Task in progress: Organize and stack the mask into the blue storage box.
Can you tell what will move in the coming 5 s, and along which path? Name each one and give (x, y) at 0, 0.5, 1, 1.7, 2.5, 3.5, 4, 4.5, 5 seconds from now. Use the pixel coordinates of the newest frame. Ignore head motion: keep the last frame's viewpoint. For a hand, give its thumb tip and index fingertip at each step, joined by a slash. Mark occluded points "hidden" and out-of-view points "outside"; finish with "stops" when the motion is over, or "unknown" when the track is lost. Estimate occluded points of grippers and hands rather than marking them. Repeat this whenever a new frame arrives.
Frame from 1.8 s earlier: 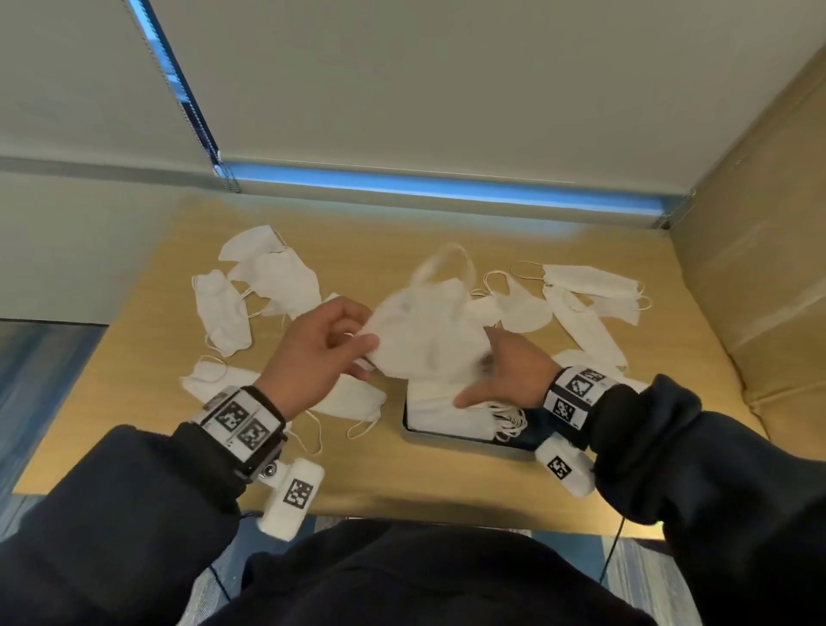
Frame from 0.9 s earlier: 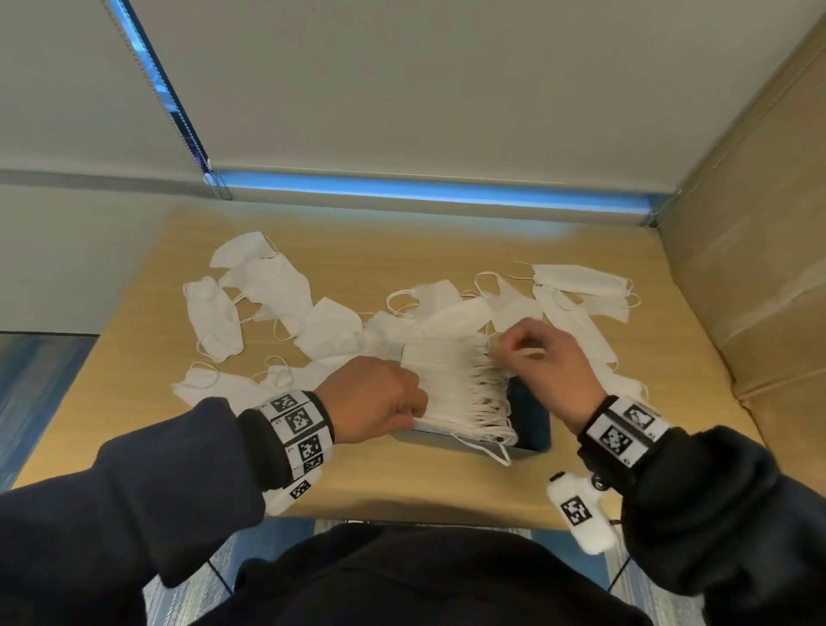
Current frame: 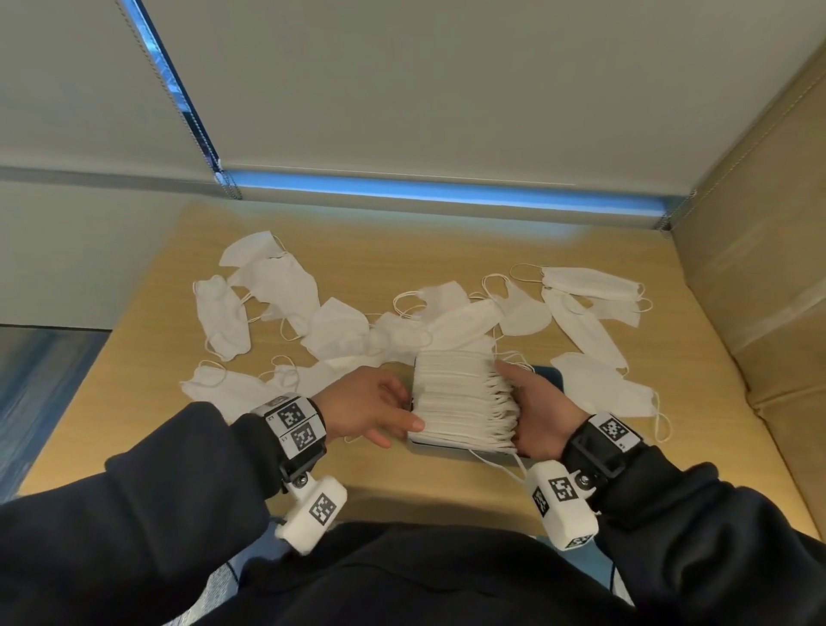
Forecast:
blue storage box: (488, 413) (487, 407) (483, 403) (490, 433) stops
row of folded white masks: (461, 401) (459, 400) (458, 398) (453, 418) stops
folded white KN95 mask: (337, 329) (337, 329) (337, 329) (334, 328) (299, 298) (407, 326) (417, 332) (449, 381) (394, 351)
left hand: (424, 425)/(412, 404) (432, 389)/(422, 381) (428, 387)/(416, 382) (326, 307)/(323, 291) (299, 299)/(312, 286) (365, 318)/(383, 272) (380, 311)/(387, 305) (409, 351)/(418, 334) (353, 356)/(353, 347)
right hand: (491, 364)/(467, 385) (498, 360)/(479, 379) (494, 356)/(469, 374) (425, 277)/(409, 279) (309, 287)/(336, 299) (412, 343)/(413, 322) (512, 332)/(476, 337) (474, 363)/(466, 366) (454, 400)/(471, 316)

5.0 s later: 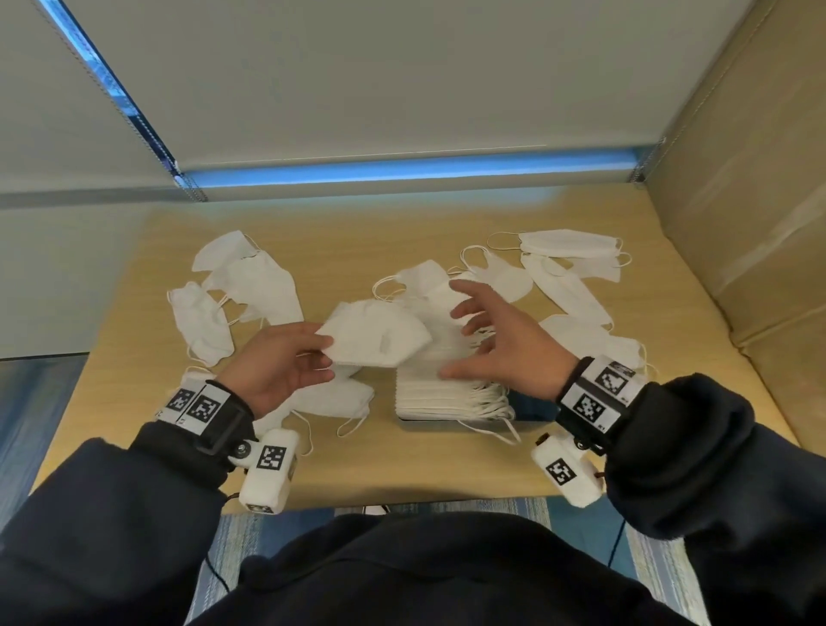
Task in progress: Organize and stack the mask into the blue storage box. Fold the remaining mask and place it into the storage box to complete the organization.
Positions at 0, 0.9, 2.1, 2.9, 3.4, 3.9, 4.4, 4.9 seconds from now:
blue storage box: (480, 400) (480, 400) (469, 383) (533, 409) (555, 397) stops
row of folded white masks: (445, 381) (441, 365) (442, 373) (507, 405) (523, 396) stops
folded white KN95 mask: (374, 333) (441, 403) hidden hidden hidden hidden hidden hidden
long white KF94 mask: (443, 299) (443, 299) (443, 299) (443, 299) (443, 299) (456, 298) (435, 254) (411, 242)
long white KF94 mask: (594, 341) (594, 341) (594, 341) (594, 341) (594, 341) (587, 343) (581, 293) (528, 264)
left hand: (334, 344)/(333, 335) (404, 404)/(406, 403) (403, 377)/(401, 387) (469, 403)/(456, 424) (406, 316)/(408, 313) (444, 336)/(437, 294) (426, 273)/(424, 268) (412, 254)/(415, 241)
right hand: (437, 373)/(447, 289) (451, 393)/(438, 321) (462, 351)/(454, 360) (535, 371)/(515, 384) (612, 307)/(602, 301) (607, 365)/(601, 318) (602, 286)/(588, 277) (551, 286)/(526, 260)

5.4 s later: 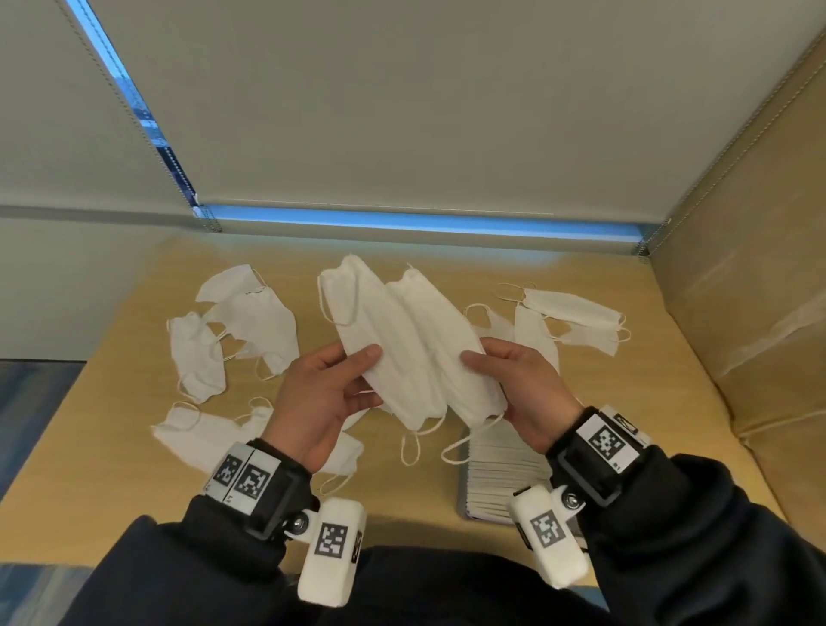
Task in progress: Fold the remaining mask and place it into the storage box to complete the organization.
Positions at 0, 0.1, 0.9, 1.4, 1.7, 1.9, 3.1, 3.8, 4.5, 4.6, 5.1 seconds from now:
long white KF94 mask: (385, 342) (374, 341) (369, 342) (342, 412) (357, 421) (383, 429) (369, 498) stops
long white KF94 mask: (452, 346) (447, 355) (388, 347) (354, 417) (384, 430) hidden hidden hidden hidden hidden hidden
long white KF94 mask: (200, 438) (200, 438) (200, 438) (200, 438) (200, 438) (200, 438) (219, 462) (203, 377) (229, 357) (254, 372) (316, 424)
long white KF94 mask: (316, 445) (316, 445) (316, 445) (316, 445) (316, 445) (316, 445) (246, 452) (283, 417) (215, 419) (204, 422) (236, 440)
left hand: (375, 353)/(383, 342) (363, 354)/(371, 335) (368, 360)/(333, 321) (306, 414)/(300, 405) (284, 420)/(282, 419) (258, 414)/(255, 420) (199, 459)/(227, 419) (197, 379)/(199, 358) (212, 358)/(223, 347) (242, 370)/(255, 365) (312, 406)/(321, 392)
right hand: (465, 355)/(452, 350) (459, 358)/(445, 355) (421, 361)/(406, 379) (444, 413)/(443, 416) (473, 403)/(492, 416) (484, 408)/(506, 416) (335, 447)/(362, 433) (380, 411)/(391, 393) (352, 402)/(343, 380) (355, 400)/(345, 386) (437, 363)/(431, 380)

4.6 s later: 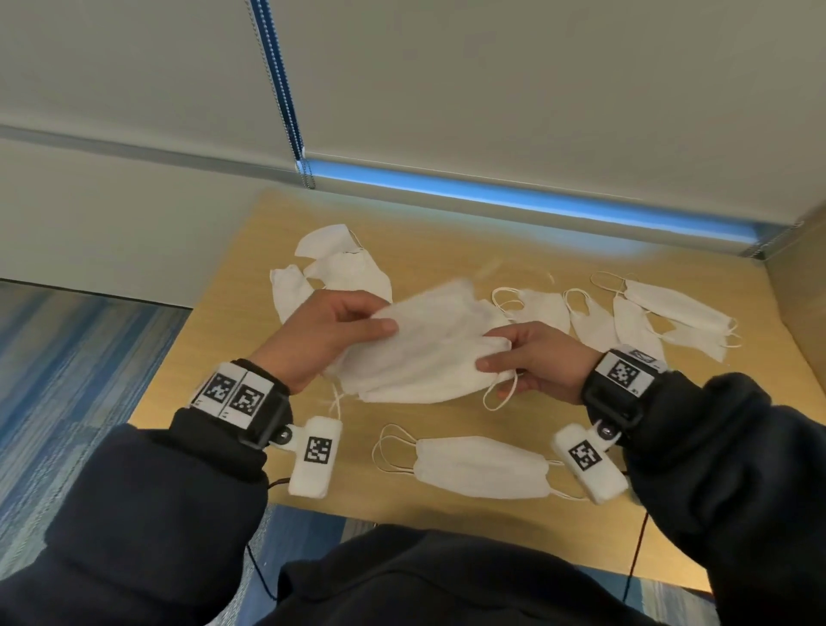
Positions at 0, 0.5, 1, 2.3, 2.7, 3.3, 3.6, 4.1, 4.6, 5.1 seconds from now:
long white KF94 mask: (407, 329) (445, 389) (464, 406) (487, 467) (479, 424) (482, 433) stops
long white KF94 mask: (436, 370) (453, 394) (472, 412) hidden hidden hidden hidden hidden hidden hidden
long white KF94 mask: (450, 358) (450, 358) (450, 358) (450, 358) (450, 358) (451, 340) (446, 314) (431, 321) (448, 331) (484, 399)
long white KF94 mask: (545, 354) (545, 354) (545, 354) (545, 354) (545, 354) (533, 337) (547, 336) (542, 351) (540, 361) (532, 410)
left hand: (393, 327)/(399, 323) (434, 371)/(441, 358) (434, 397)/(415, 399) (449, 505)/(483, 430) (437, 444)/(443, 416) (434, 365)/(433, 320) (407, 330)/(408, 299) (414, 330)/(419, 322) (428, 334)/(435, 329) (471, 397)/(471, 388)
right hand: (480, 371)/(466, 355) (570, 345)/(568, 360) (571, 355)/(583, 364) (521, 511)/(504, 423) (519, 460)/(507, 399) (545, 365)/(547, 346) (545, 347)/(549, 338) (524, 362)/(520, 355) (519, 368)/(512, 364) (506, 405)/(493, 390)

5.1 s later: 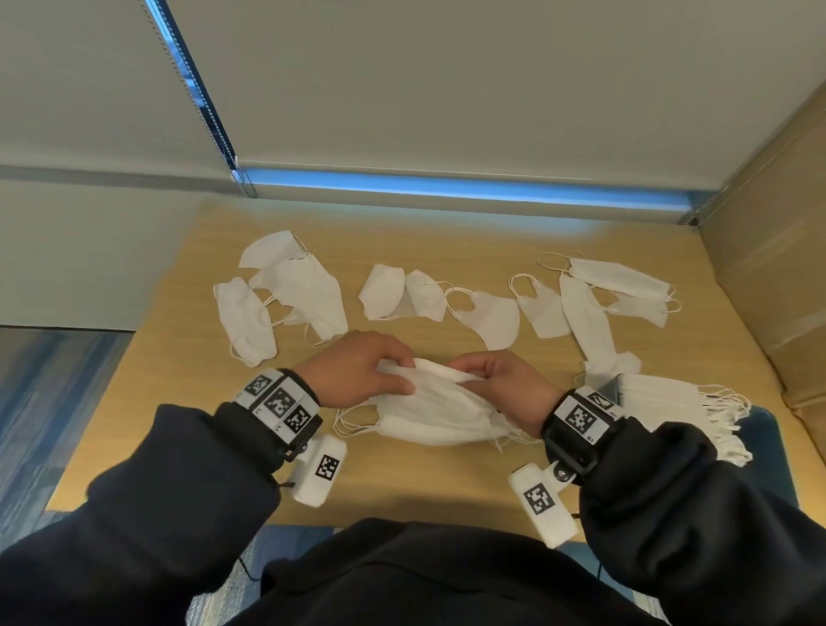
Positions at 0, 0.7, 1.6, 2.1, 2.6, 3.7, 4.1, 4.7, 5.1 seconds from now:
long white KF94 mask: (426, 391) (390, 398) (446, 396) (442, 417) (435, 424) stops
long white KF94 mask: (445, 398) (407, 405) (446, 404) hidden hidden hidden hidden hidden hidden
long white KF94 mask: (245, 320) (245, 320) (245, 320) (245, 320) (245, 320) (261, 332) (267, 307) (389, 324) (397, 331)
long white KF94 mask: (587, 320) (587, 320) (587, 320) (587, 320) (587, 320) (505, 324) (522, 318) (465, 320) (458, 330)
left hand: (416, 390)/(414, 382) (373, 390)/(369, 393) (359, 383)/(361, 386) (387, 406)/(383, 374) (401, 450)/(412, 394) (276, 337)/(236, 305) (291, 304)/(271, 313) (384, 324)/(391, 321) (386, 332)/(392, 323)
right hand: (452, 393)/(438, 381) (444, 382)/(461, 398) (548, 387)/(540, 383) (486, 426)/(488, 374) (469, 449)/(455, 395) (513, 341)/(530, 331) (496, 331)/(527, 314) (470, 313)/(468, 314) (462, 340)/(462, 315)

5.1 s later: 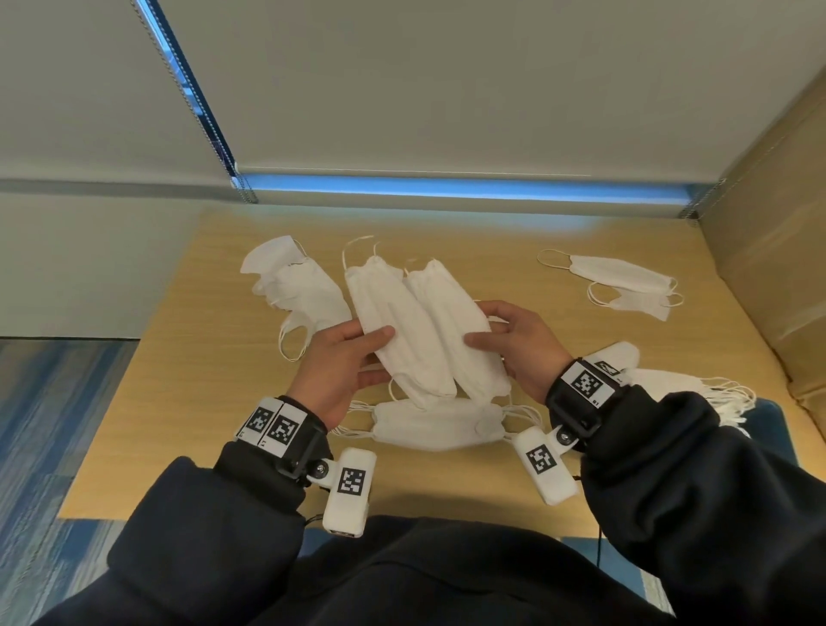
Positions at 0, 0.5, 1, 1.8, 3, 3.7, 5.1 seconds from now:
long white KF94 mask: (400, 332) (421, 332) (411, 347) (416, 344) (440, 422) (431, 423) (440, 429)
long white KF94 mask: (461, 329) (451, 337) (423, 350) (421, 351) hidden hidden hidden
left hand: (389, 333)/(394, 324) (421, 344)/(419, 328) (409, 351)/(397, 320) (287, 327)/(275, 341) (414, 469)/(425, 386) (399, 451)/(408, 395) (324, 287)/(330, 287)
right hand: (465, 339)/(465, 314) (457, 349)/(449, 327) (453, 344)/(441, 356) (563, 337)/(571, 331) (469, 460)/(455, 381) (473, 441)/(456, 393) (566, 266)/(570, 260)

